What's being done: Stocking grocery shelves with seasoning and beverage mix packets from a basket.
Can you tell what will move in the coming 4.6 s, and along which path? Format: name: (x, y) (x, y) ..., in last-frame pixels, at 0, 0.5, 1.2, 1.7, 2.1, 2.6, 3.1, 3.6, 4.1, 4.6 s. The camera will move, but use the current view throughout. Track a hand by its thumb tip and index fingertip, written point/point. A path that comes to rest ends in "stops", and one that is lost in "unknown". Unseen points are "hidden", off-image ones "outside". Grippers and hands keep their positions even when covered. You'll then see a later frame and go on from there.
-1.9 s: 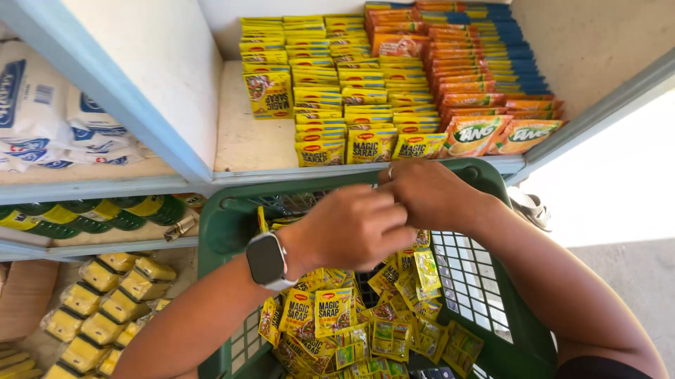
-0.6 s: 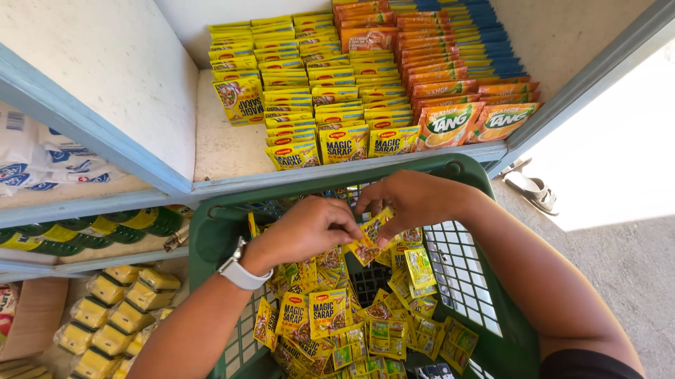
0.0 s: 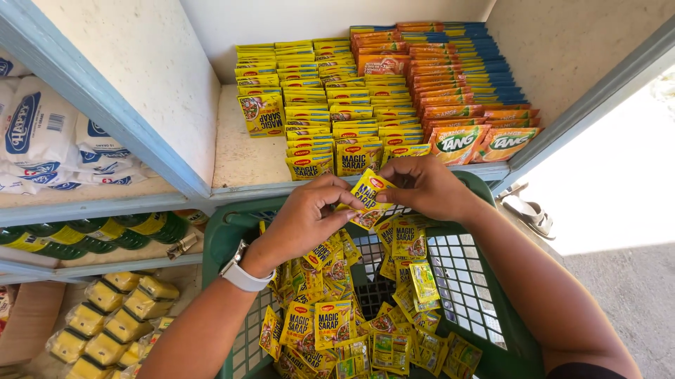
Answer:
yellow Magic Sarap seasoning packet: (368, 198) (284, 126) (264, 132) (265, 130) (267, 131) (269, 125) stops
left hand: (351, 214)/(356, 207) (280, 155)/(281, 136) (277, 162)/(252, 131) (291, 172)/(269, 138) (299, 174)/(286, 140) (288, 170)/(280, 139) (384, 293)/(389, 291) (381, 345)/(389, 331) (382, 282)/(389, 273) (383, 341)/(393, 316)
right hand: (381, 203)/(378, 191) (312, 121)/(308, 113) (280, 116)/(274, 114) (281, 119)/(276, 114) (283, 120)/(277, 111) (300, 157)/(303, 144) (393, 260)/(391, 247) (394, 257)/(389, 241) (392, 259)/(386, 239) (391, 258)/(382, 235)

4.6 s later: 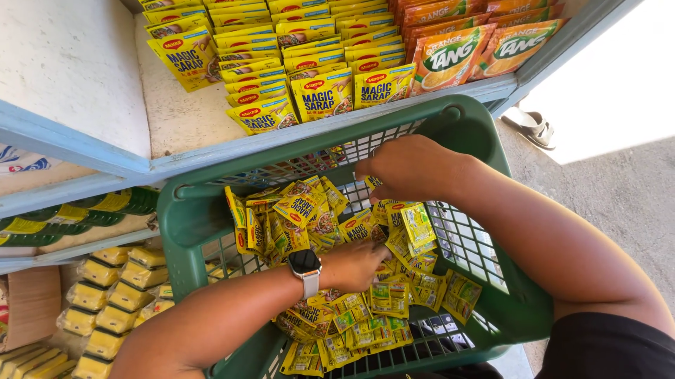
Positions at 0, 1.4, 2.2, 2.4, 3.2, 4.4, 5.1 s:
yellow Magic Sarap seasoning packet: hidden (337, 160) (165, 17) (182, 59) (205, 68) (194, 59) (194, 59)
left hand: (379, 284)/(387, 258) (324, 173)/(310, 130) (162, 72)/(164, 64) (187, 96)/(190, 84) (206, 111)/(204, 92) (199, 107)/(199, 94) (380, 262)/(395, 248)
right hand: (375, 205)/(363, 181) (355, 180)/(352, 161) (188, 9)/outside (202, 40)/(203, 28) (218, 52)/(222, 40) (339, 223)/(324, 200) (356, 194)/(338, 178)

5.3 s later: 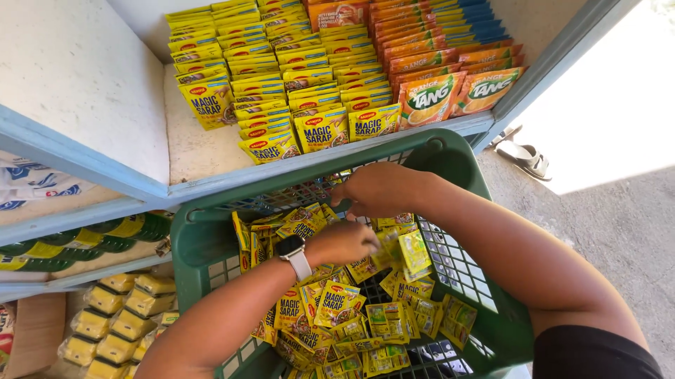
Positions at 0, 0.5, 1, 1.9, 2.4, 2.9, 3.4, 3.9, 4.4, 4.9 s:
yellow Magic Sarap seasoning packet: hidden hidden hidden hidden (354, 241) (345, 221) (235, 132) (197, 124) (216, 121) (220, 123)
left hand: (374, 251)/(375, 247) (372, 249)/(398, 233) (393, 259)/(398, 241) (346, 232)/(348, 220) (346, 247)/(350, 219) (348, 226)/(346, 210) (232, 134)/(204, 116) (205, 135)/(181, 114) (222, 134)/(205, 113) (229, 136)/(207, 115)
right hand: (350, 222)/(335, 206) (355, 220)/(338, 206) (348, 231)/(330, 216) (357, 218)/(348, 214) (356, 226)/(341, 211) (365, 225)/(337, 189) (265, 120)/(261, 107) (193, 107)/(193, 100) (226, 109)/(224, 98) (228, 108)/(224, 97)

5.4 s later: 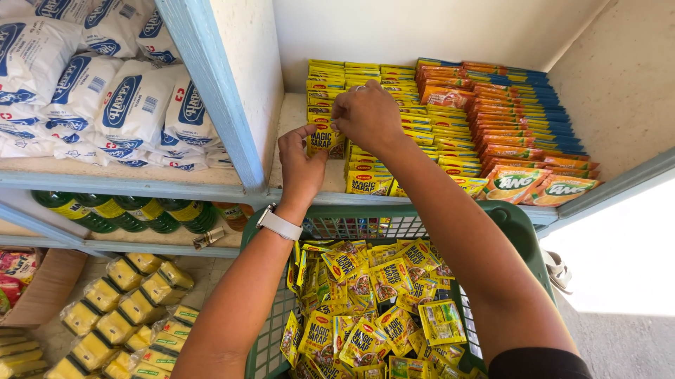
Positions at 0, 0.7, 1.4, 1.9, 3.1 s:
yellow Magic Sarap seasoning packet: hidden hidden (400, 264) (413, 264) (368, 126)
left hand: (323, 151)/(312, 129) (418, 240)/(424, 241) (400, 275)/(402, 262) (410, 283)/(409, 278) (350, 142)/(334, 126)
right hand: (337, 126)/(340, 118) (414, 256)/(422, 243) (432, 271)/(422, 261) (432, 272)/(427, 254) (381, 134)/(389, 112)

